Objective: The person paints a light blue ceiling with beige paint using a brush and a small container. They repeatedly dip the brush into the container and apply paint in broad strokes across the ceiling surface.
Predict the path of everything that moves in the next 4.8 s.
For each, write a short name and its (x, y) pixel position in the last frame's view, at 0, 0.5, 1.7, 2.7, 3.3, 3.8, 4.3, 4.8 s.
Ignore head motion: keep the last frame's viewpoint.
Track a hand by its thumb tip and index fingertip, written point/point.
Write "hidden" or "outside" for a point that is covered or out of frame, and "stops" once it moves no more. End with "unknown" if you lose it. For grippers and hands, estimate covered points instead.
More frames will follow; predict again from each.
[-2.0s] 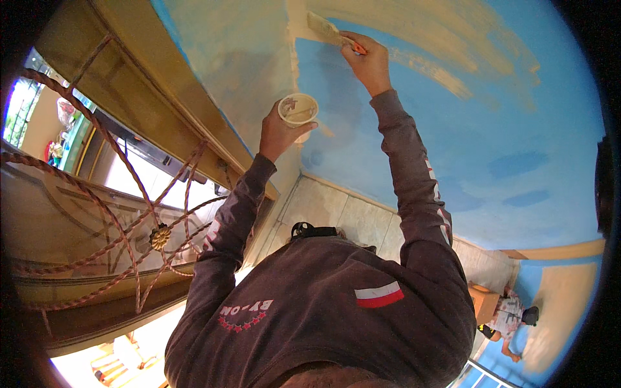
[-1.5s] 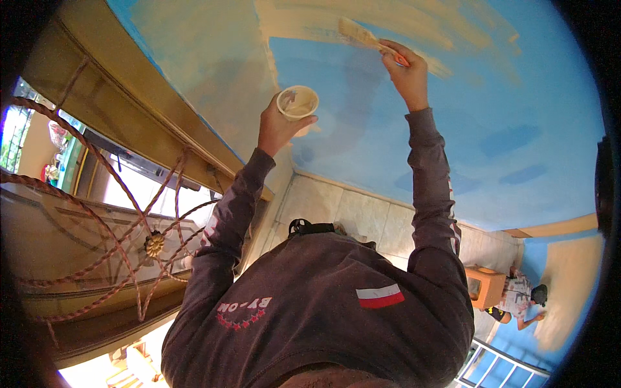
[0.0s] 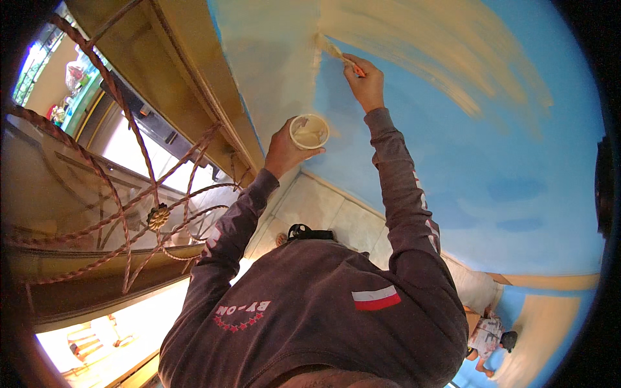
small plastic paint cup: (309, 132) (308, 130) (354, 136) (331, 132) (315, 126) (331, 127) (353, 132) (360, 132)
paintbrush with orange-tipped handle: (341, 56) (365, 64) (480, 142) (384, 70) (365, 24) (414, 44) (467, 83) (498, 115)
left hand: (322, 150)/(304, 119) (321, 149)/(304, 117) (362, 159)/(352, 122) (343, 153)/(326, 117) (328, 147)/(311, 113) (342, 149)/(327, 112) (361, 155)/(351, 117) (368, 155)/(358, 117)
right hand: (346, 66)/(346, 55) (374, 79)/(373, 68) (487, 162)/(489, 152) (396, 84)/(397, 74) (370, 30)/(370, 20) (427, 57)/(427, 50) (481, 100)/(479, 92) (509, 135)/(509, 126)

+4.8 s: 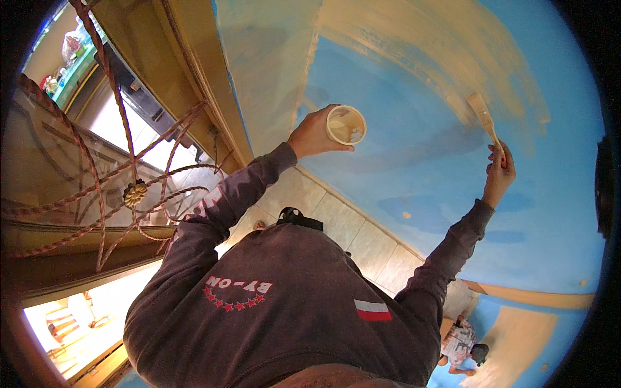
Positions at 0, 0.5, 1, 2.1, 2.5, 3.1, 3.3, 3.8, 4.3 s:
small plastic paint cup: (345, 126) (336, 124) (304, 132) (307, 130) (320, 133) (323, 134) (320, 134) (299, 132) (297, 130)
paintbrush with orange-tipped handle: (489, 126) (505, 162) (347, 61) (443, 119) (476, 158) (444, 149) (397, 116) (339, 62) (339, 58)
left hand: (351, 149)/(345, 111) (343, 148)/(335, 110) (315, 153)/(302, 116) (316, 153)/(305, 115) (327, 155)/(319, 119) (332, 156)/(322, 120) (329, 156)/(319, 119) (310, 153)/(297, 118) (308, 151)/(296, 117)
right hand: (497, 147)/(498, 139) (504, 186)/(506, 178) (358, 73)/(360, 67) (451, 137)/(454, 131) (480, 177)/(482, 172) (445, 174)/(448, 165) (405, 141)/(405, 128) (351, 78)/(349, 64) (348, 73)/(348, 64)

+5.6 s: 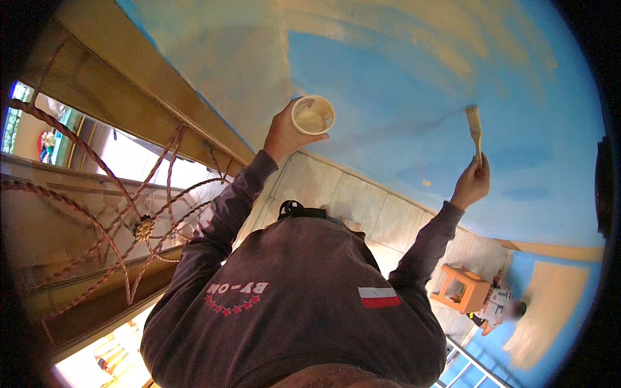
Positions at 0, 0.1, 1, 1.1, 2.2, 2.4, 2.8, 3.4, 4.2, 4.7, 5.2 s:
small plastic paint cup: (312, 115) (314, 114) (320, 121) (319, 122) (315, 134) (316, 134) (314, 129) (309, 98) (306, 94) (308, 71) (305, 71)
paintbrush with orange-tipped handle: (476, 136) (471, 140) (363, 130) (360, 124) (328, 124) (327, 125) (333, 118) (348, 106) (341, 106) (330, 48) (325, 33)
left hand: (326, 136)/(309, 100) (327, 136)/(310, 101) (333, 142)/(319, 107) (332, 143)/(318, 107) (324, 155)/(314, 116) (325, 156)/(315, 117) (323, 149)/(312, 112) (323, 118)/(308, 87) (320, 112)/(305, 83) (325, 87)/(303, 65) (321, 85)/(301, 63)
right hand: (476, 157)/(481, 153) (470, 162)/(474, 156) (383, 132)/(381, 126) (379, 126)/(377, 120) (331, 119)/(335, 119) (329, 118)/(334, 119) (341, 110)/(343, 112) (375, 106)/(369, 107) (363, 120)/(358, 118) (349, 65)/(345, 62) (339, 45)/(337, 39)

